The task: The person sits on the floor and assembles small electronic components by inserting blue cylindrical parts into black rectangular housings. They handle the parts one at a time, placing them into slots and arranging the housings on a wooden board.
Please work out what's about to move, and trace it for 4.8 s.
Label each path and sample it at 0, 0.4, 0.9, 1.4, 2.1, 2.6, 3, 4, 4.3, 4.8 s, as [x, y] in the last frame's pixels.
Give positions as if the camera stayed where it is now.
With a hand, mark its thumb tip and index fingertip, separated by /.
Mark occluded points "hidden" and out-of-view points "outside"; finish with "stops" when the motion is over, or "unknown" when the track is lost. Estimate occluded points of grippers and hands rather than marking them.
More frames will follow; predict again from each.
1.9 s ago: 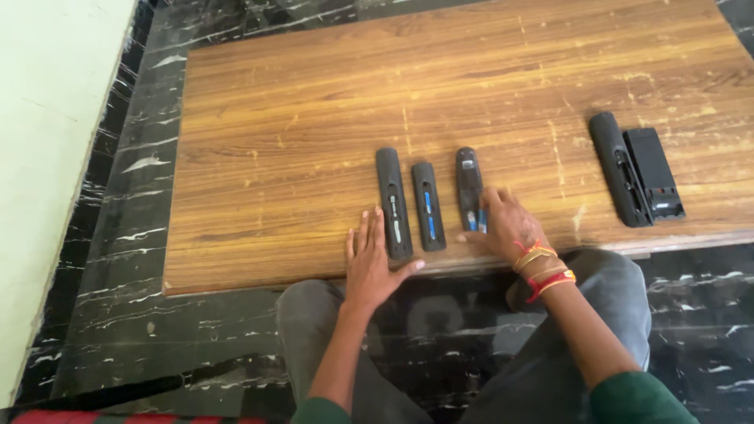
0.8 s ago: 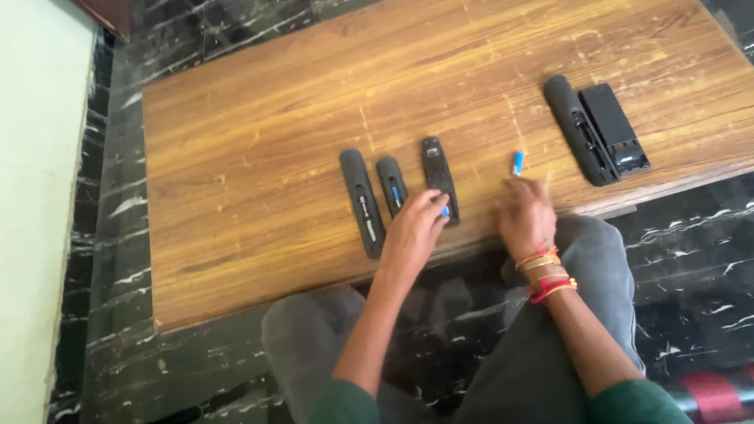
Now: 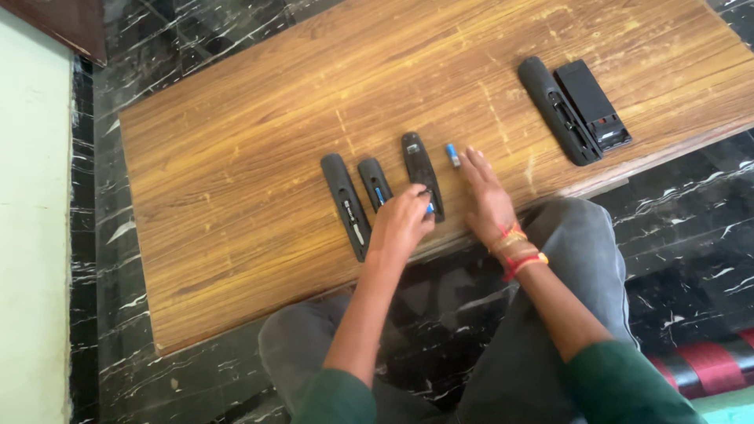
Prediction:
glossy black curved remote: [421, 175] [421, 175] [421, 176] [415, 176] [413, 177] [407, 186] [407, 186] [383, 189] stops
blue battery: [429, 210] hidden hidden hidden [422, 217] [455, 174] [435, 171] [418, 173] stops
left hand: [430, 217]/[427, 204] [422, 224]/[420, 202] [426, 223]/[422, 200] [427, 222]/[424, 212] [416, 230]/[417, 207] [376, 261]/[341, 225] [356, 269]/[314, 237] [366, 272]/[333, 235] [369, 275]/[327, 236] [369, 275]/[323, 236]
right hand: [472, 208]/[462, 157] [477, 185]/[478, 149] [443, 228]/[436, 198] [437, 229]/[431, 197] [434, 233]/[420, 201] [451, 182]/[458, 174] [445, 181]/[446, 171] [376, 229]/[368, 213] [348, 222]/[351, 199] [355, 224]/[359, 189]

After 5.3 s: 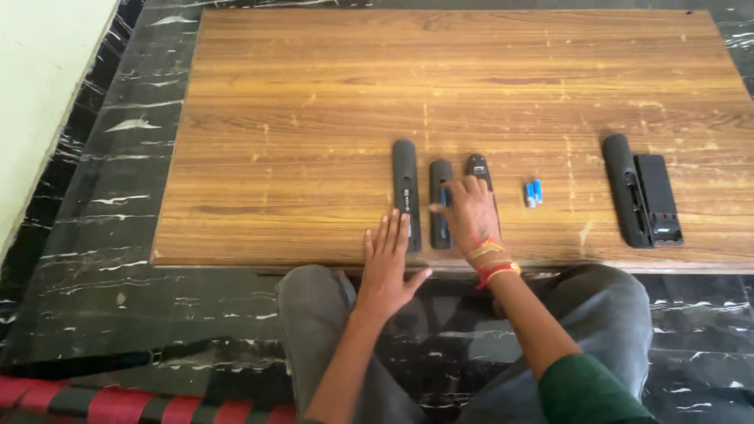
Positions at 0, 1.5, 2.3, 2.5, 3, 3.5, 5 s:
blue battery: [444, 198] [527, 189] stops
blue battery: [443, 226] hidden [448, 225] [466, 216] [518, 188] [511, 188] [511, 188]
left hand: [431, 269]/[402, 214] [434, 275]/[399, 218] [435, 274]/[401, 217] [435, 273]/[400, 216] [435, 270]/[397, 214] [421, 252]/[399, 215] [421, 251]/[399, 214]
right hand: [432, 206]/[446, 183] [435, 229]/[446, 211] [436, 232]/[450, 217] [464, 224]/[476, 215] [512, 209]/[510, 197] [424, 219]/[423, 206] [415, 196]/[412, 192]

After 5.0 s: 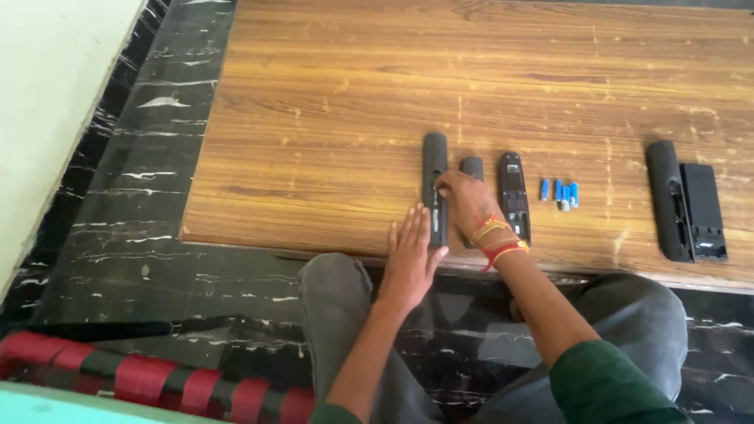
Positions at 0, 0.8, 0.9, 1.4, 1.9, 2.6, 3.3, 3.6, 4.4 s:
silver and black battery: [436, 196] [501, 196] [509, 196] [555, 197] [550, 186] stops
silver battery: [435, 220] [435, 220] [435, 220] [435, 220] [435, 220] [432, 221] [462, 223] [476, 223] [538, 184]
right hand: [443, 192]/[439, 188] [426, 187]/[440, 183] [425, 193]/[434, 189] [545, 201]/[550, 182] [590, 235]/[594, 217] [446, 221]/[440, 214] [428, 211]/[436, 207] [478, 225]/[485, 212] [526, 251]/[543, 235]

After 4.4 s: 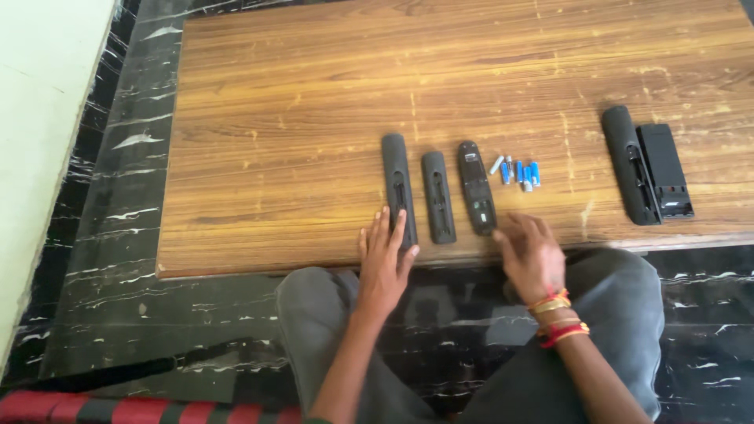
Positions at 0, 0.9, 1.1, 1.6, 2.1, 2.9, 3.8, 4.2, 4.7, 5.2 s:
glossy black curved remote: [476, 187] [558, 151] [587, 154] [592, 163] stops
long dark gray remote: [630, 165] [630, 165] [630, 165] [629, 159] [630, 157] [629, 167] [472, 187] [463, 190] [477, 186] [472, 185]
left hand: [416, 248]/[400, 211] [425, 258]/[400, 211] [425, 262]/[399, 211] [427, 263]/[401, 211] [425, 263]/[399, 211] [427, 264]/[402, 211] [425, 256]/[405, 212] [424, 246]/[400, 214] stops
right hand: [497, 233]/[513, 214] [556, 195]/[571, 169] [578, 185]/[593, 167] [627, 203]/[651, 194] [616, 207]/[650, 192] [613, 199]/[650, 193] [467, 227]/[478, 205] [472, 231]/[478, 210] [449, 243]/[448, 211] [453, 245]/[438, 214]

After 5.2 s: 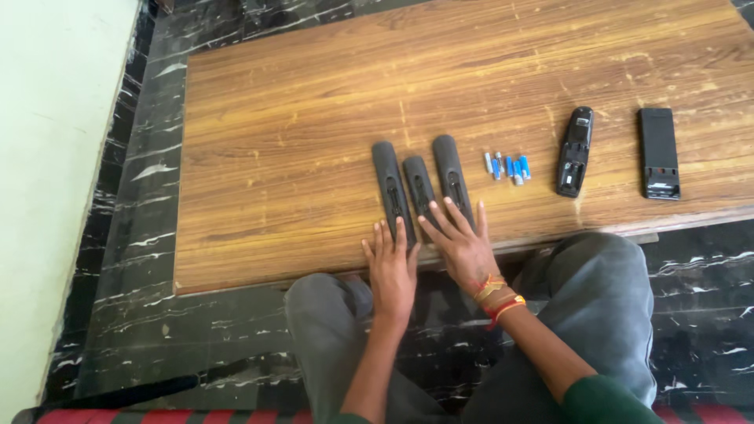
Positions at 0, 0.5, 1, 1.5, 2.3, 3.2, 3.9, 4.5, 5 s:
long dark gray remote: [392, 197] [396, 202] [396, 207] [390, 203] [491, 193] [612, 152] stops
short dark gray remote: [422, 197] [425, 200] [416, 204] [416, 204] [416, 204] [416, 204] [400, 213] [396, 215] [395, 217]
glossy black curved remote: [574, 152] [574, 152] [574, 152] [574, 152] [574, 152] [574, 152] [564, 159] [469, 189] [427, 206]
flat black rectangular remote: [660, 153] [660, 153] [660, 153] [660, 153] [660, 153] [646, 162] stops
left hand: [418, 246]/[398, 220] [409, 253]/[394, 232] [413, 259]/[398, 238] [412, 257]/[388, 234] [491, 310]/[471, 267] [428, 263]/[413, 217] [421, 228]/[395, 201] [416, 234]/[394, 206] [415, 234]/[393, 208]
right hand: [443, 247]/[424, 218] [441, 241]/[436, 223] [455, 255]/[452, 247] [505, 234]/[509, 227] [496, 238]/[495, 229] [613, 196]/[609, 166] [546, 188]/[563, 153] [459, 231]/[473, 199] [427, 252]/[428, 213]

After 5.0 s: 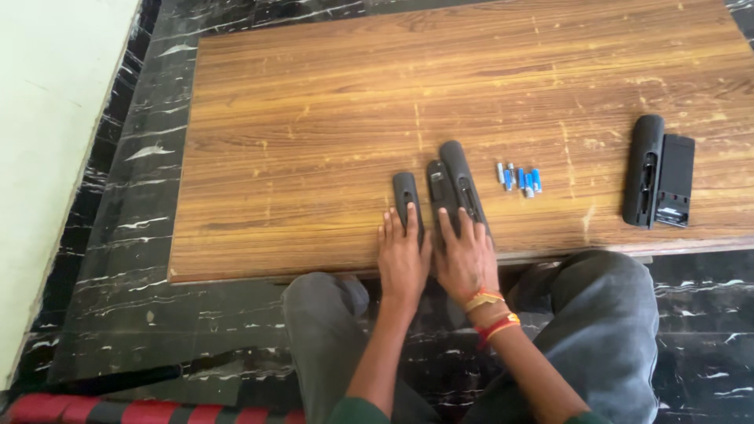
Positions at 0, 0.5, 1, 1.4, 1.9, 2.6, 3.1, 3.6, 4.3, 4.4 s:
left hand: [428, 231]/[408, 203] [432, 247]/[414, 207] [424, 259]/[414, 214] [424, 253]/[402, 208] [426, 249]/[392, 206] [426, 248]/[392, 207] [425, 247]/[393, 204] [431, 260]/[390, 206] stops
right hand: [439, 250]/[444, 212] [442, 251]/[446, 210] [463, 233]/[470, 202] [452, 245]/[474, 208] [446, 250]/[466, 208] [448, 247]/[477, 208] [447, 246]/[477, 206] [546, 199]/[549, 175] [554, 181]/[552, 165] [545, 184]/[552, 169]

